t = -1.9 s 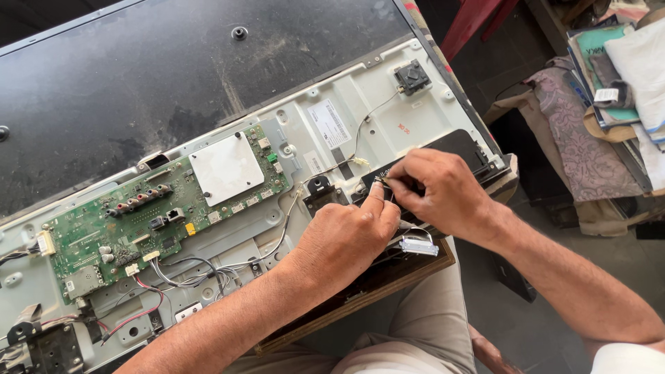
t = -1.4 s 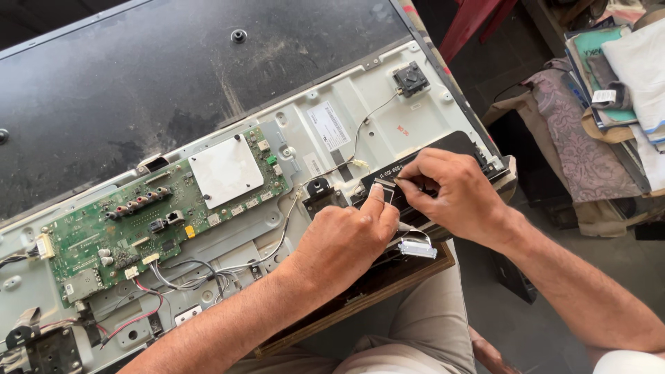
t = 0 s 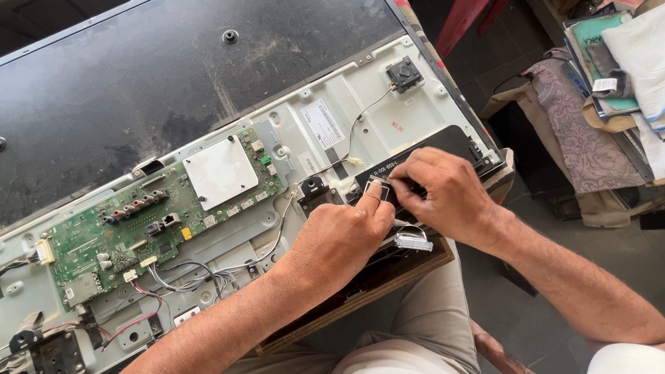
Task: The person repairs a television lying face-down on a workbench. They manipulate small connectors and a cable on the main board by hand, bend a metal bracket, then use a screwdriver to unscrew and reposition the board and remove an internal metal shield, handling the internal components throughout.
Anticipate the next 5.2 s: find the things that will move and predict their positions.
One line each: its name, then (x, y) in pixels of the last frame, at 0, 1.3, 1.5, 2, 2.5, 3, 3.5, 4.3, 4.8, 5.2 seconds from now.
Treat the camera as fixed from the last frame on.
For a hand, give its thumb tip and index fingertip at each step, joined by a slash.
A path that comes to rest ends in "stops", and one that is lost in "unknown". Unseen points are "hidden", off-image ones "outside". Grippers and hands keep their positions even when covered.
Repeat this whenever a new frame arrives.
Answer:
flat ribbon cable with connector: (400, 223) (396, 230) (396, 230) (395, 229) (394, 230) (395, 230) (393, 230) stops

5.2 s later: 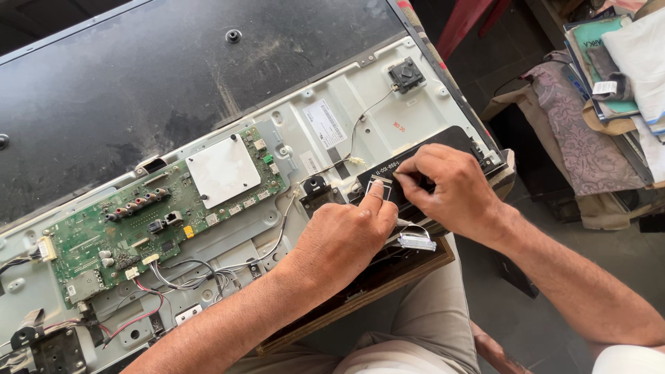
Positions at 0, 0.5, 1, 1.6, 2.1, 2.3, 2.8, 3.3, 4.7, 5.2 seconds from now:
flat ribbon cable with connector: (402, 223) (402, 224) (403, 223) (402, 223) (402, 221) (404, 217) (409, 199) (410, 197) (414, 191) (414, 190)
razor blade: (395, 173) (393, 177) (391, 177) (389, 176) (394, 172) (401, 167) (406, 156) stops
left hand: (369, 224)/(371, 215) (370, 224)/(373, 212) (369, 224)/(373, 212) (368, 222)/(372, 211) (367, 221)/(371, 210) (370, 219)/(375, 206) (377, 201)/(378, 192) (378, 201)/(380, 193) (382, 197)/(385, 187) (384, 194)/(385, 185)
right hand: (400, 182)/(403, 176) (399, 182)/(402, 174) (399, 181)/(403, 175) (397, 181)/(400, 175) (400, 178)/(404, 171) (405, 174)/(408, 169) (412, 165)/(415, 157) (408, 164)/(412, 156) (413, 157)/(415, 150) (412, 155)/(415, 149)

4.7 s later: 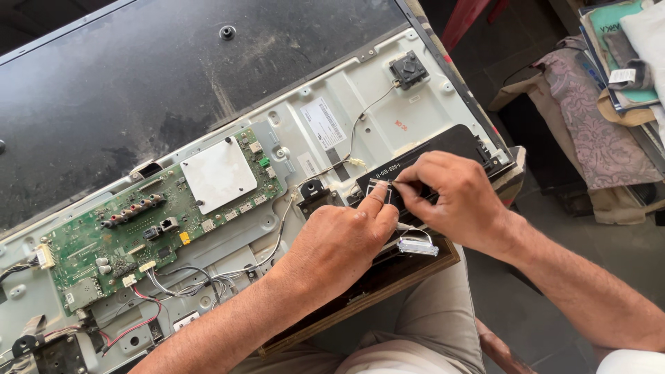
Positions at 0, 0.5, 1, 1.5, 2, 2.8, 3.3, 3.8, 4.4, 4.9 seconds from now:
razor blade: (394, 182) (393, 180) (395, 177) (398, 168) (400, 166) (398, 171) (393, 170) stops
left hand: (367, 232)/(370, 223) (369, 230)/(370, 221) (369, 229)/(369, 220) (370, 223)/(371, 216) stops
right hand: (402, 187)/(404, 179) (401, 184)/(404, 177) (403, 183)/(407, 176) (404, 176)/(409, 171) (406, 175)/(409, 166) (405, 177)/(408, 167) (402, 174)/(405, 166) (402, 173)/(406, 166) stops

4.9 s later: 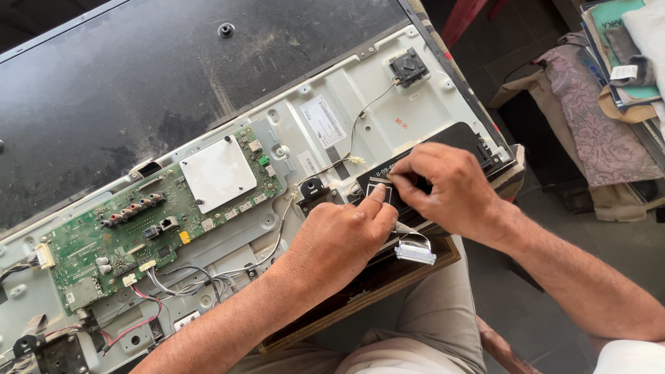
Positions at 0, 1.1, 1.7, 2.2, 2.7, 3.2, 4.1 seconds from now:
razor blade: (389, 175) (382, 179) (382, 174) (383, 177) (377, 181) stops
left hand: (369, 228)/(371, 222) (365, 230)/(366, 225) (363, 232)/(364, 226) (362, 232)/(363, 226) stops
right hand: (396, 180)/(400, 173) (391, 183)/(394, 175) (389, 183)/(392, 175) (389, 185)/(392, 177) (385, 184)/(389, 176) stops

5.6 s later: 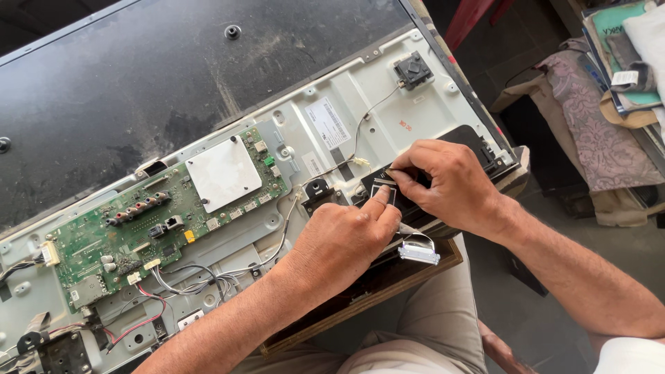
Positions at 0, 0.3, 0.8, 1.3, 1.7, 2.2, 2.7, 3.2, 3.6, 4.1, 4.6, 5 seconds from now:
flat ribbon cable with connector: (406, 230) (405, 230) (401, 228) (401, 227) (401, 228) (397, 231) (397, 227) (402, 224) (399, 222) (404, 228) outside outside
razor blade: (389, 170) (386, 174) (384, 176) (382, 178) (385, 173) (381, 175) (400, 177) (401, 175) (402, 175) (414, 158) (446, 204) (446, 204)
left hand: (372, 228)/(374, 224) (371, 229)/(371, 225) (369, 227)/(368, 223) (369, 229)/(369, 224) (368, 227)/(368, 224) (364, 232)/(363, 227) (365, 229)/(366, 223) (369, 229)/(373, 221) (367, 224)/(370, 216) (380, 225)/(380, 205) outside/(454, 352) outside
right hand: (394, 179)/(398, 172) (392, 180)/(395, 172) (391, 181)/(395, 173) (391, 181)/(393, 173) (388, 179)/(392, 171) (385, 181)/(388, 172) (404, 184)/(407, 176) (406, 183)/(411, 175) (407, 179)/(411, 173) (421, 161)/(424, 145) (481, 299)/(462, 285) outside

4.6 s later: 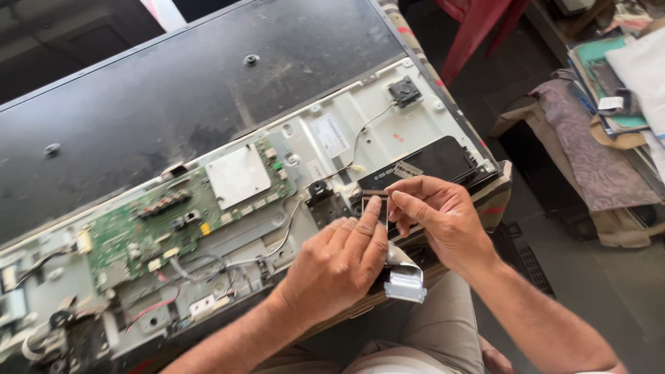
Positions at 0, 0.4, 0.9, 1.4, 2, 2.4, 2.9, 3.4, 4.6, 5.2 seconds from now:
flat ribbon cable with connector: (396, 256) outside outside outside outside outside outside outside outside outside
left hand: (374, 248)/(375, 222) outside outside outside outside outside outside outside outside outside
right hand: (403, 199)/(391, 192) outside outside outside outside outside outside outside outside outside

